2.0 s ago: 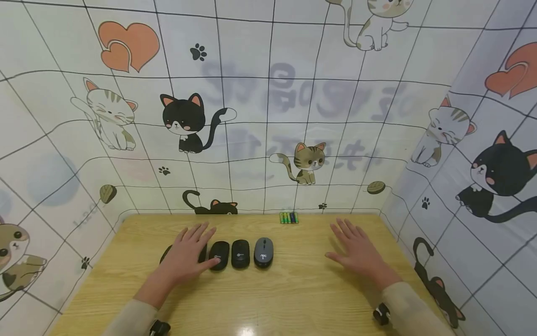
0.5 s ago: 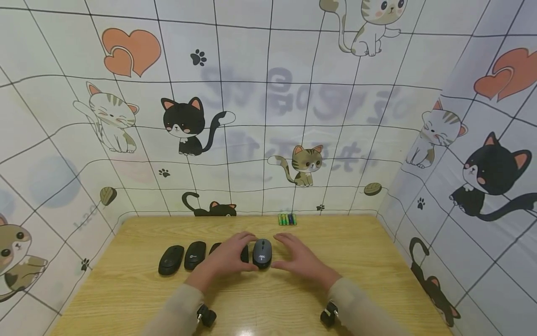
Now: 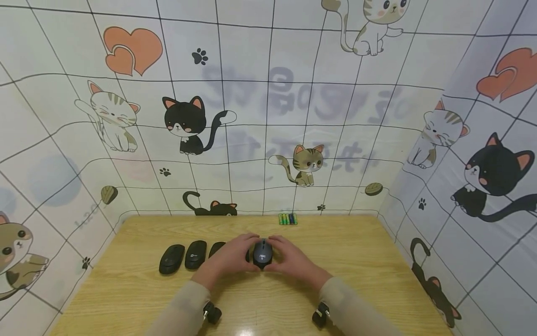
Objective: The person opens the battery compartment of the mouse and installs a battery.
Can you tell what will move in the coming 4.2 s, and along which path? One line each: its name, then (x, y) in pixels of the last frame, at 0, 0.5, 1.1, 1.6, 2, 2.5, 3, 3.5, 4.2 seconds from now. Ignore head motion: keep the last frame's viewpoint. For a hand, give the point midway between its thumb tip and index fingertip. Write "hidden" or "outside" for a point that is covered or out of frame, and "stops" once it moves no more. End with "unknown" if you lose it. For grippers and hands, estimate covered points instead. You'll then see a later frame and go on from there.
gray wireless mouse: (263, 253) (263, 254) (264, 249) (265, 245) (266, 245) (268, 247) (269, 247) (270, 252) (271, 260)
left hand: (264, 255) (266, 256) (267, 250) (268, 245) (269, 246) (270, 248) (271, 249) (271, 245) (272, 250)
right hand: (267, 255) (267, 256) (267, 250) (269, 246) (270, 245) (272, 247) (273, 248) (275, 242) (273, 248)

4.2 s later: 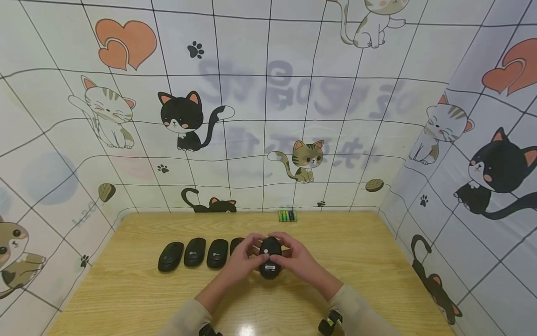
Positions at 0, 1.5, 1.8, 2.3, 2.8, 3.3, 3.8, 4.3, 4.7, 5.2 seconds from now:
black battery cover: (271, 243) (272, 243) (272, 242) (276, 235) (282, 235) (290, 234) (299, 233) (302, 229) (298, 228) (296, 229)
right hand: (273, 246) (275, 245) (274, 243) (279, 235) (286, 236) (294, 235) (303, 234) (304, 230) stops

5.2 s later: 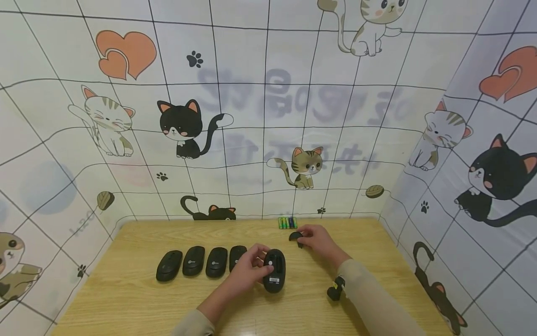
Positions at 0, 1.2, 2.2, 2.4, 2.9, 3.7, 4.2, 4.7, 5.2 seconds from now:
green AA battery: (296, 223) (297, 222) (295, 222) (296, 222) (296, 224) (291, 227) (287, 232) (285, 236) (280, 244)
right hand: (301, 236) (300, 221) (298, 222) (299, 223) (302, 223) (298, 223) (291, 227) (288, 231) (283, 239)

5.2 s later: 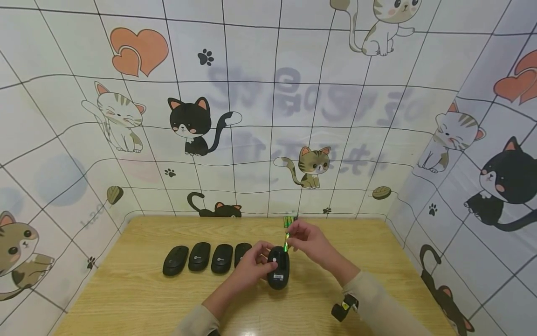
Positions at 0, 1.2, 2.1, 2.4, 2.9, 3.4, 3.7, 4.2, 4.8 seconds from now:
green AA battery: (287, 243) (281, 256) (282, 256) (282, 256) (283, 255) (284, 254) (284, 255) (283, 254) (284, 250)
left hand: (280, 257) (278, 252) (280, 251) (279, 251) (280, 251) (281, 250) (281, 251) (281, 249) (281, 244)
right hand: (289, 238) (284, 252) (286, 252) (283, 247) (284, 247) (285, 247) (286, 247) (285, 246) (284, 250)

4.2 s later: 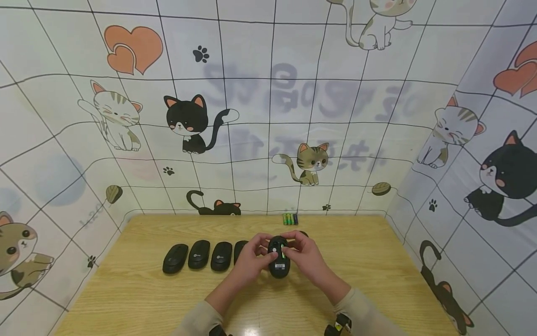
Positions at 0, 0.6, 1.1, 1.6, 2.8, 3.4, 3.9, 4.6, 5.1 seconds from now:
gray wireless mouse: (279, 258) (278, 255) (278, 253) (283, 249) (285, 237) stops
green AA battery: (282, 251) (282, 247) (282, 246) (287, 243) (289, 231) stops
left hand: (280, 246) (280, 242) (279, 241) (284, 249) (288, 238) (289, 240) (289, 240) (286, 237) (273, 235)

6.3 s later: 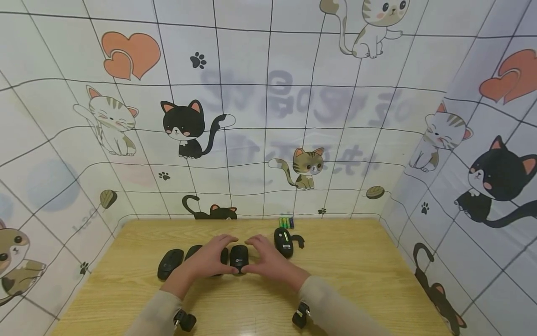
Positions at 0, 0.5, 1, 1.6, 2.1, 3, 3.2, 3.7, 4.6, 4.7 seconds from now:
black wireless mouse: (239, 259) (238, 260) (238, 259) (245, 255) (253, 255) (260, 251) (262, 251) (263, 251) (263, 258) (263, 259)
left hand: (242, 255) (241, 261) (242, 261) (248, 256) (256, 256) (263, 252) stops
right hand: (246, 256) (244, 262) (243, 262) (250, 256) (257, 256) (265, 251) stops

